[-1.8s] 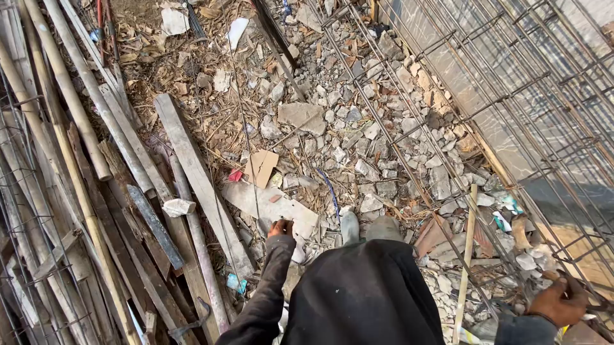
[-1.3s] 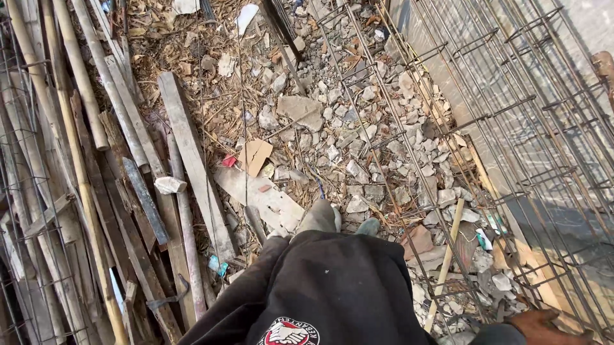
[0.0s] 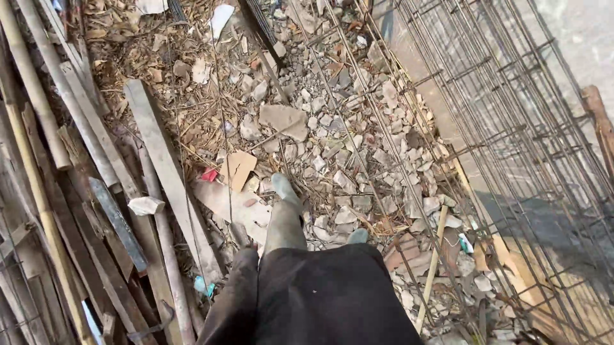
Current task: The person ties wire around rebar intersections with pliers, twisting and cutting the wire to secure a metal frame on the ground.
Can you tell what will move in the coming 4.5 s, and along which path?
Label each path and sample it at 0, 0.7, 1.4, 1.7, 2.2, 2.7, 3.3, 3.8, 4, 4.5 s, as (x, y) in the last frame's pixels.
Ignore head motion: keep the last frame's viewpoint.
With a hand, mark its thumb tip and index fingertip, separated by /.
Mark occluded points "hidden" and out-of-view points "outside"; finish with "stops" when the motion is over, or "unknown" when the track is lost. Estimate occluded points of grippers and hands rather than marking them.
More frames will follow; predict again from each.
dark metal pliers: (538, 209) (422, 119) (389, 25) (318, 106) stops
long thin tie wire: (226, 153) (189, 120) (175, 68) (152, 51) (113, 2) hidden hidden (65, 113) (58, 111) outside
left hand: (260, 246)/(258, 245) (206, 176)/(208, 177) (172, 177)/(179, 182) (134, 130)/(143, 132) (103, 59)/(109, 56) (89, 14)/(95, 17) (222, 68)/(240, 42) (89, 77)/(157, 76) outside outside
right hand: (557, 286)/(556, 289) (465, 136)/(475, 130) (424, 13)/(438, 10) (241, 27)/(245, 25) (194, 13)/(201, 14) (223, 63)/(231, 61) (180, 39)/(188, 45) (64, 133)/(74, 140) (3, 15)/(1, 11) (5, 32)/outside

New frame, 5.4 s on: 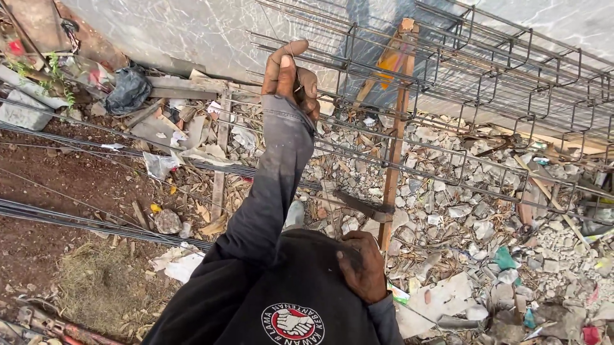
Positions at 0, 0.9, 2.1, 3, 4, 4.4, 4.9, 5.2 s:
long thin tie wire: (331, 192) (337, 225) (420, 263) (417, 244) (346, 289) (367, 264) (409, 265) (403, 271)
left hand: (284, 59)/(300, 45) (198, 23)/(211, 17) (356, 192)/(356, 191) (254, 119)/(264, 119) (200, 90)/(211, 91) (276, 97)/(275, 102) (354, 225)/(354, 230) (350, 220)/(346, 223)
right hand: (343, 249)/(349, 242) (327, 237)/(330, 234) (361, 232)/(358, 220) (389, 250)/(377, 253) (378, 305)/(365, 305) (379, 290)/(370, 283) (363, 246)/(358, 238) (376, 260)/(373, 251)

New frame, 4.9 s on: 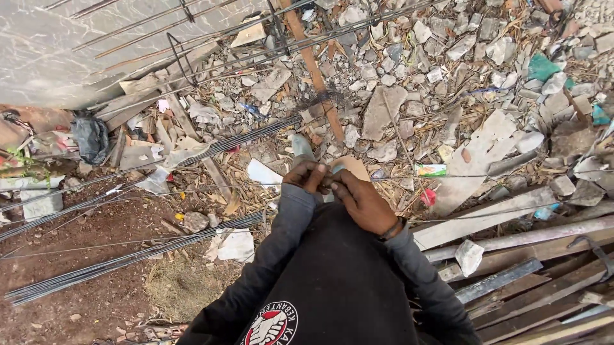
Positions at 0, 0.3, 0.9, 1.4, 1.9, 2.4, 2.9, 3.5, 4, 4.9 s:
long thin tie wire: (393, 177) (398, 177) (421, 196) (407, 187) (375, 176) (356, 169) (347, 171) (355, 166) (358, 171) (358, 171)
left hand: (321, 166)/(325, 170) (324, 154)/(324, 158) (185, 122)/(181, 108) (240, 113)/(235, 110) (278, 114)/(268, 111) (277, 123)/(267, 114) (267, 126)/(261, 124) (274, 124)/(270, 123) (286, 124)/(280, 129) (286, 125)/(287, 132)
right hand: (335, 187)/(328, 180) (367, 181)/(360, 173) (384, 211)/(382, 207) (366, 181)/(364, 175) (296, 152)/(295, 149) (279, 131)/(278, 129) (270, 137)/(269, 138) (274, 127)/(271, 118) (288, 153)/(287, 147) (298, 135)/(300, 132)

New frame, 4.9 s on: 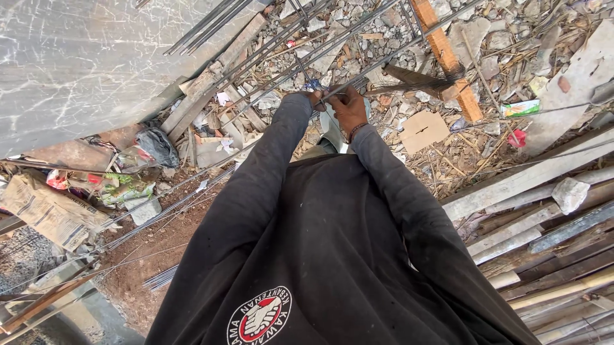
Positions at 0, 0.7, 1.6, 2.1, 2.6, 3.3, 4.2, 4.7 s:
dark metal pliers: hidden hidden hidden hidden outside (309, 93) (298, 88) (313, 97)
long thin tie wire: (403, 125) (412, 117) (386, 116) (363, 109) (331, 98) (329, 115) (320, 117) (339, 145)
left hand: (319, 91)/(321, 98) (319, 78)/(316, 92) (276, 121)/(289, 119) (280, 112)/(288, 111) (272, 95)/(271, 97) (286, 100)/(288, 87) (288, 108)/(288, 95) (294, 91)/(303, 113)
right hand: (331, 96)/(333, 93) (331, 100)/(329, 89) outside unknown

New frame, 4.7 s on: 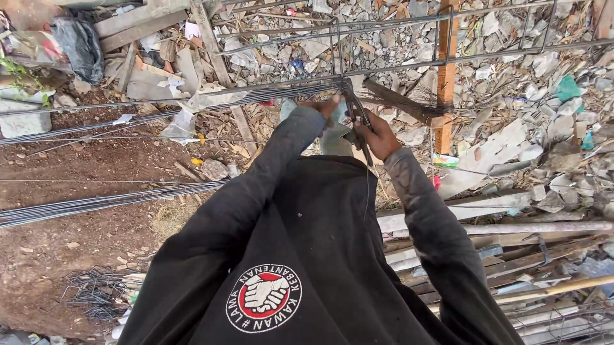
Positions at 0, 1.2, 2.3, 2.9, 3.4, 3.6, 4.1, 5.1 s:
dark metal pliers: (357, 115) (368, 105) (367, 118) (454, 163) (511, 119) (534, 41) (498, 67) (490, 54)
long thin tie wire: (368, 177) (420, 141) (418, 157) (536, 217) (459, 174) (467, 169) (484, 173) (526, 185)
left hand: (342, 100)/(332, 122) (376, 73)/(380, 92) (366, 84)/(370, 99) (477, 200)/(493, 190) (376, 126)/(384, 123) (384, 126)/(391, 123) (400, 115)/(407, 110) (433, 116)/(438, 111)
right hand: (358, 124)/(353, 119) (367, 131)/(384, 118) (383, 144)/(384, 143) (415, 179)/(411, 177) (552, 135)/(549, 122) (566, 48)/(562, 46) (483, 83)/(509, 63) (484, 127)/(500, 116)

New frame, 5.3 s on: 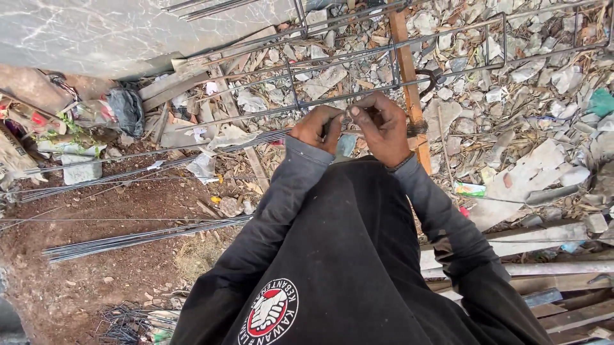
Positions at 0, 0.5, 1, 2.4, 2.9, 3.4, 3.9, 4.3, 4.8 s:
long thin tie wire: (422, 171) (431, 173) (433, 180) (432, 172) (356, 166) (326, 145) (348, 154) (358, 145) (357, 137)
left hand: (339, 118)/(337, 115) (339, 126)/(341, 125) (340, 126)/(341, 125) (347, 138)/(349, 137) (283, 143)/(284, 144) (273, 125)/(275, 122) (302, 119)/(302, 115) (311, 97)/(310, 95) (304, 100)/(306, 101)
right hand: (354, 111)/(355, 110) (368, 124)/(369, 104) (377, 118)/(359, 129) (376, 116)/(368, 119) (338, 58)/(336, 63) (320, 76)/(317, 76) (325, 79)/(324, 74) (329, 77)/(328, 69) (317, 72)/(320, 69)

